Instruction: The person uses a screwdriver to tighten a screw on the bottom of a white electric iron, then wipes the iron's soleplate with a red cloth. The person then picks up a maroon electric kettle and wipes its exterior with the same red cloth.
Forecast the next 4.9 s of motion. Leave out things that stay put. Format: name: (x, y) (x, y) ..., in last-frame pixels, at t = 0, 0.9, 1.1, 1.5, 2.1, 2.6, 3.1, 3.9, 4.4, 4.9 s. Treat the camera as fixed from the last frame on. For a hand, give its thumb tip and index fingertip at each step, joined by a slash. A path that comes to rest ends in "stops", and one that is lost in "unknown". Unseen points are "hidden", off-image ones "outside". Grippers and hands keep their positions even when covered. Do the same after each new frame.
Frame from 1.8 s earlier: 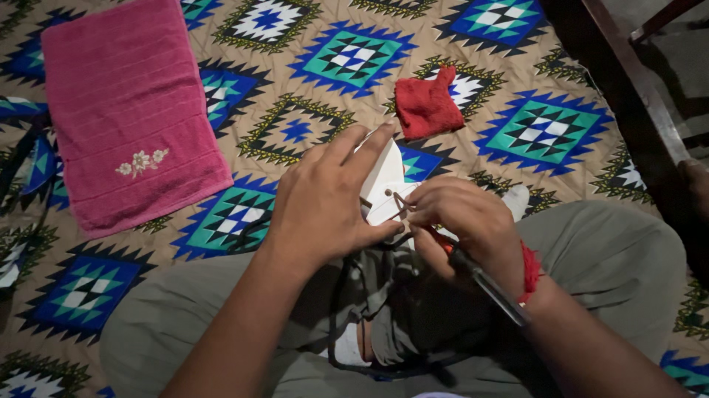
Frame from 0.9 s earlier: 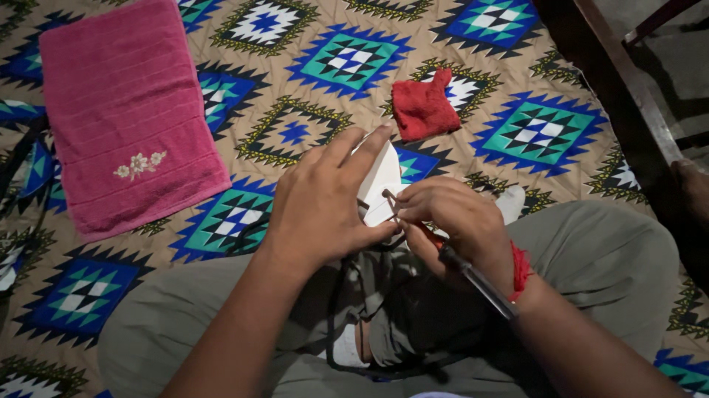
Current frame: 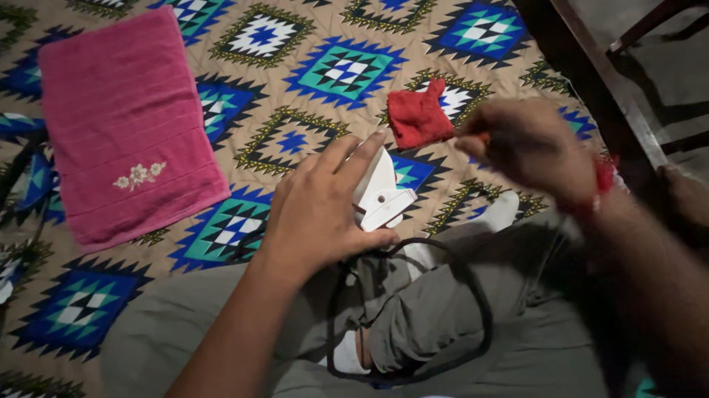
white electric iron with black cord: (381, 199) (372, 196) (369, 196) (371, 203) (364, 215) (366, 207) (366, 197) (368, 199) (370, 193) (369, 192)
black and orange screwdriver: (498, 139) (486, 112) (486, 112) (486, 112) (486, 112) (486, 112) (482, 117) (481, 119) (448, 237) (445, 255)
red cloth: (419, 116) (410, 114) (408, 119) (349, 208) (366, 182) (377, 171) (421, 123) (410, 166) stops
left hand: (391, 244)/(379, 134) (387, 244)/(366, 140) (384, 242)/(363, 137) (377, 243)/(363, 141) (377, 237)/(358, 145) (379, 238)/(359, 144) (377, 240)/(362, 139) (382, 244)/(358, 144) (383, 236)/(361, 138) (385, 232)/(357, 136)
right hand: (463, 144)/(468, 132) (407, 154)/(406, 114) (420, 123)/(419, 113) (402, 218)/(368, 207) (394, 205)/(378, 190) (407, 192)/(392, 179) (439, 152)/(422, 138) (476, 130)/(498, 127) (443, 222)/(450, 213) (405, 229)/(407, 220)

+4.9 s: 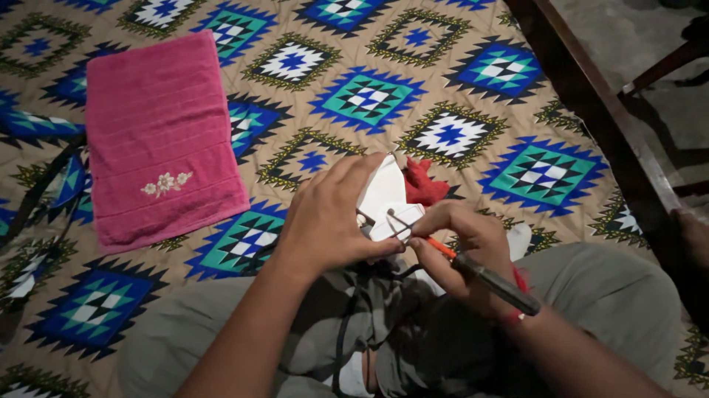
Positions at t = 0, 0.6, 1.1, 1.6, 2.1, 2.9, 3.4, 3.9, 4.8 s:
black and orange screwdriver: (465, 263) (461, 260) (476, 259) (477, 256) (475, 255) (484, 256) (465, 273) (479, 252) (470, 225)
right hand: (418, 244)/(420, 235) (414, 238)/(422, 235) (421, 235)/(428, 236) (421, 236)/(429, 238) (422, 237)/(429, 237) (427, 240)/(431, 239) (417, 250)/(422, 243) (427, 213)/(438, 206) (428, 204)/(421, 181)

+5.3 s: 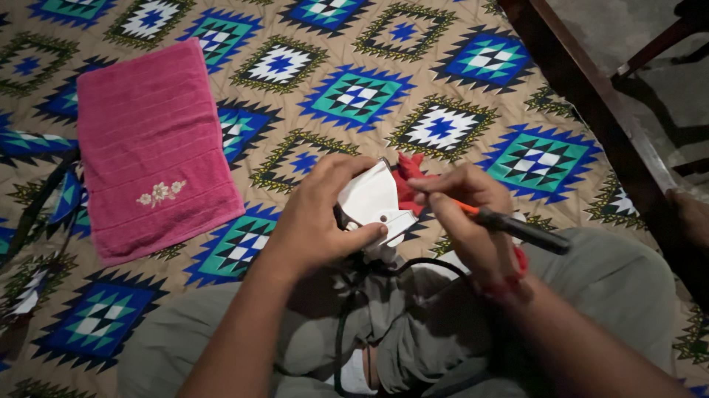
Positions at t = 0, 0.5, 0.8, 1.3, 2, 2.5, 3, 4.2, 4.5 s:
white electric iron with black cord: (373, 208) (369, 207) (369, 206) (368, 207) (365, 205) (332, 183) (340, 173) (371, 146) (369, 150)
black and orange screwdriver: (487, 219) (491, 263) (489, 266) (482, 267) (480, 262) (479, 170) (445, 128) stops
left hand: (383, 231)/(371, 159) (375, 226)/(372, 159) (376, 225)/(371, 158) (384, 215)/(366, 161) (379, 204)/(362, 156) (304, 140)/(294, 143) (327, 143)/(315, 128) (363, 187)/(343, 153) (350, 195)/(349, 157)
right hand: (434, 194)/(431, 193) (437, 236)/(436, 233) (434, 236)/(435, 238) (426, 237)/(426, 237) (424, 229)/(428, 229) (464, 171)/(463, 163) (417, 175)/(413, 164) (431, 173)/(439, 160) (409, 163)/(408, 153)

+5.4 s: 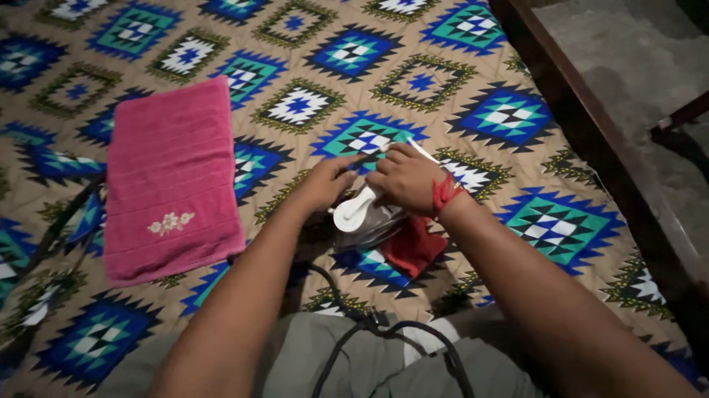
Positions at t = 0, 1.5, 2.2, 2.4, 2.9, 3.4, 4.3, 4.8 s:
white electric iron with black cord: (371, 201) (395, 184) (403, 180) (402, 181) (404, 179) (401, 183) stops
left hand: (354, 178)/(364, 161) (366, 213)/(364, 206) (384, 234)/(348, 197) (379, 229)/(348, 197) (369, 225)/(355, 193) (349, 217)/(348, 212) (361, 216)/(352, 214) (361, 214)/(353, 213)
right hand: (378, 199)/(378, 180) (404, 155)/(403, 162) (398, 171)/(397, 169) (419, 169)/(424, 169) (398, 180)/(395, 167) (399, 181)/(397, 169) (400, 182)/(396, 169) (407, 195)/(398, 168)

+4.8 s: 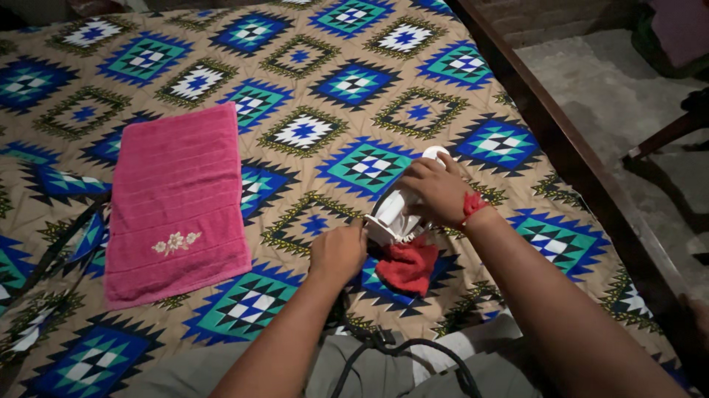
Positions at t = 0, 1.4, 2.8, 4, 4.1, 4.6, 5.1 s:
white electric iron with black cord: (403, 202) (394, 214) (420, 192) (397, 206) (393, 208) (392, 206) (394, 197)
left hand: (364, 231)/(356, 230) (356, 206)/(350, 179) (386, 236)/(373, 209) (374, 227)/(351, 197) (375, 227)/(353, 198) (382, 241)/(360, 205) (391, 251)/(373, 216)
right hand: (410, 213)/(400, 186) (390, 187)/(394, 196) (437, 179)/(445, 182) (392, 187)/(414, 188) (390, 188)/(403, 196) (386, 202)/(386, 170) (394, 181)/(392, 179)

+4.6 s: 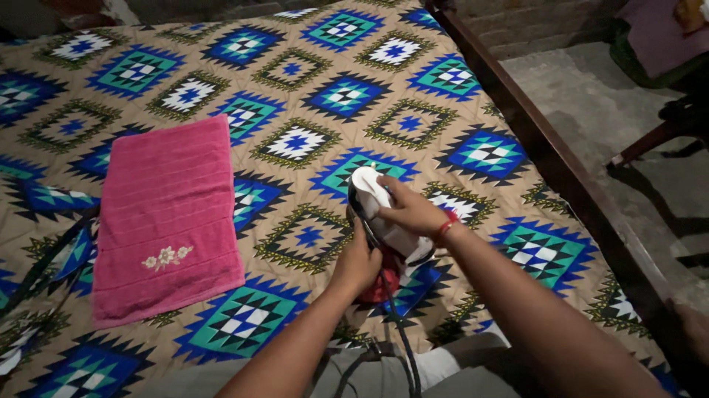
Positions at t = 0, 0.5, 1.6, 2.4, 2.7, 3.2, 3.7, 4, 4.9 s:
white electric iron with black cord: (385, 214) (388, 206) (409, 200) (401, 212) (401, 222) (396, 212) (396, 213) (412, 212) (404, 217)
left hand: (376, 250)/(354, 214) (386, 260)/(367, 225) (389, 258)/(373, 228) (382, 238)/(368, 217) (390, 247)/(375, 223) (382, 251)/(372, 222) (391, 267)/(373, 226) (395, 259)/(388, 222) (397, 249)/(385, 222)
right hand: (380, 211)/(379, 179) (388, 190)/(386, 188) (407, 202)/(401, 189) (392, 198)/(418, 195) (391, 195)/(400, 212) (395, 186)/(394, 200) (398, 207)/(388, 198) (419, 208)/(416, 200) (393, 198)/(410, 210)

